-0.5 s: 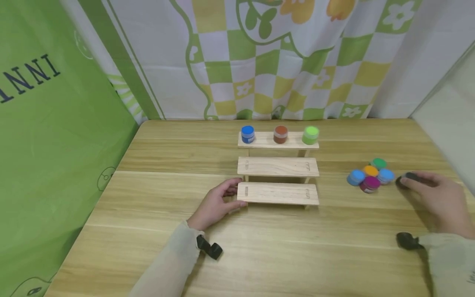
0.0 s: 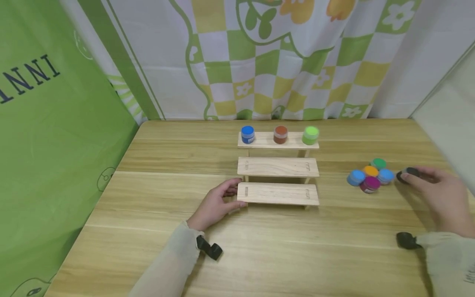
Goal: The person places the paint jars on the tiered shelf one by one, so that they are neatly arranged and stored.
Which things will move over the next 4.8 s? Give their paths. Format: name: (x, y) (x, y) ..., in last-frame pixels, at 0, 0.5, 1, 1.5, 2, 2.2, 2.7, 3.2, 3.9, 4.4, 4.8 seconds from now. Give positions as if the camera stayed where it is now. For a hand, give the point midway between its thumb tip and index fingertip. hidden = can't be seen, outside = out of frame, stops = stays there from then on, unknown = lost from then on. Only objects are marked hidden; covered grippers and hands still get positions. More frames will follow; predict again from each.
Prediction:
black paint jar: (407, 175) (399, 171) (384, 170) (366, 169) (346, 168) (339, 167) (327, 166) (315, 165) (296, 164) (283, 164) (273, 163)
right hand: (407, 171) (400, 166) (383, 165) (365, 165) (347, 165) (339, 165) (327, 164) (315, 163) (298, 162) (284, 162) (274, 161)

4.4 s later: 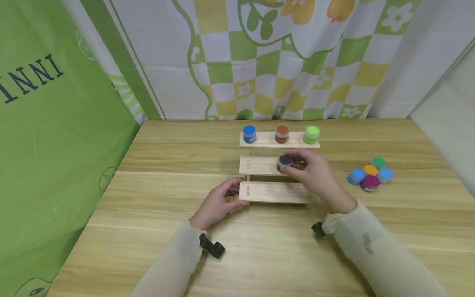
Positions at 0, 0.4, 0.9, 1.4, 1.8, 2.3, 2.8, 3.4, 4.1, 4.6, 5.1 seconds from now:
black paint jar: (284, 163) (275, 163) (265, 162) (255, 162) (250, 162) stops
right hand: (286, 161) (276, 160) (265, 160) (256, 160) (250, 160) (251, 160) (257, 161) (273, 165) (297, 165) (318, 163) (349, 170)

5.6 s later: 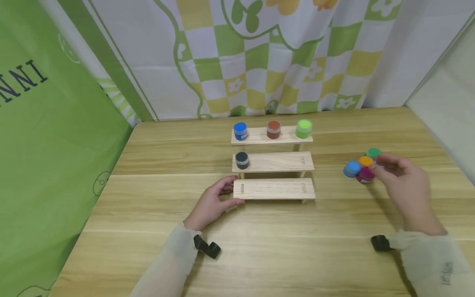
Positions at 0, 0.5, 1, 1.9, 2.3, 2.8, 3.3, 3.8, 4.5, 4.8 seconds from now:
light blue paint jar: (380, 166) (380, 166) (381, 166) (383, 166) (388, 165) (387, 163) (372, 164) (353, 166) (324, 160) (310, 158)
right hand: (374, 161) (382, 160) (381, 165) (382, 164) (386, 162) (387, 160) (370, 162) (353, 165) (326, 159) (312, 157)

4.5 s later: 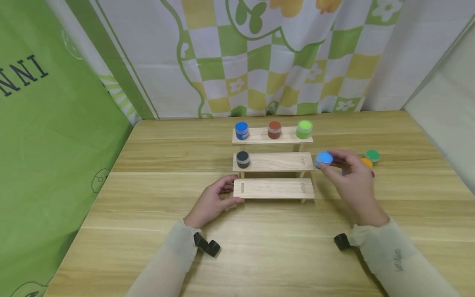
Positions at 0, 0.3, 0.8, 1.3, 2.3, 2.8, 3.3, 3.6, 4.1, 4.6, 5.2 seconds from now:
light blue paint jar: (324, 160) (310, 158) (294, 157) (282, 158) (277, 158) stops
right hand: (325, 159) (312, 157) (296, 156) (283, 157) (279, 158) (278, 158) (286, 158) (295, 159) (315, 164) (332, 165) (348, 165)

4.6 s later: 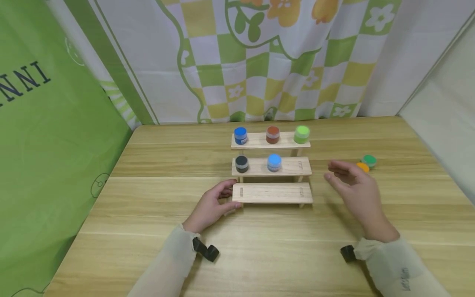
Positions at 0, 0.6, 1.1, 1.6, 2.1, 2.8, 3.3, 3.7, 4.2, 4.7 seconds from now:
purple paint jar: (362, 180) (362, 180) (362, 180) (362, 180) (363, 183) (364, 183) (365, 182) (367, 180) (363, 176) (345, 173)
right hand: (329, 168) (345, 169) (354, 170) (361, 172) (363, 175) (362, 179) (363, 177) (365, 176) (362, 172) (343, 169)

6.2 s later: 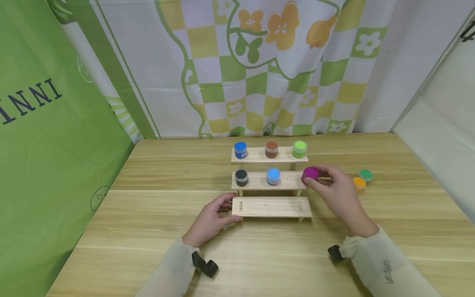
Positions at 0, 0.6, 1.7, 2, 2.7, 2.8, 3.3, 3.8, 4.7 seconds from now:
light blue paint jar: (346, 188) (346, 188) (346, 188) (346, 188) (346, 188) (346, 188) (346, 188) (342, 189) (334, 190)
right hand: (310, 173) (304, 172) (305, 173) (312, 176) (333, 175) (336, 175) (342, 175) (343, 177) (335, 184)

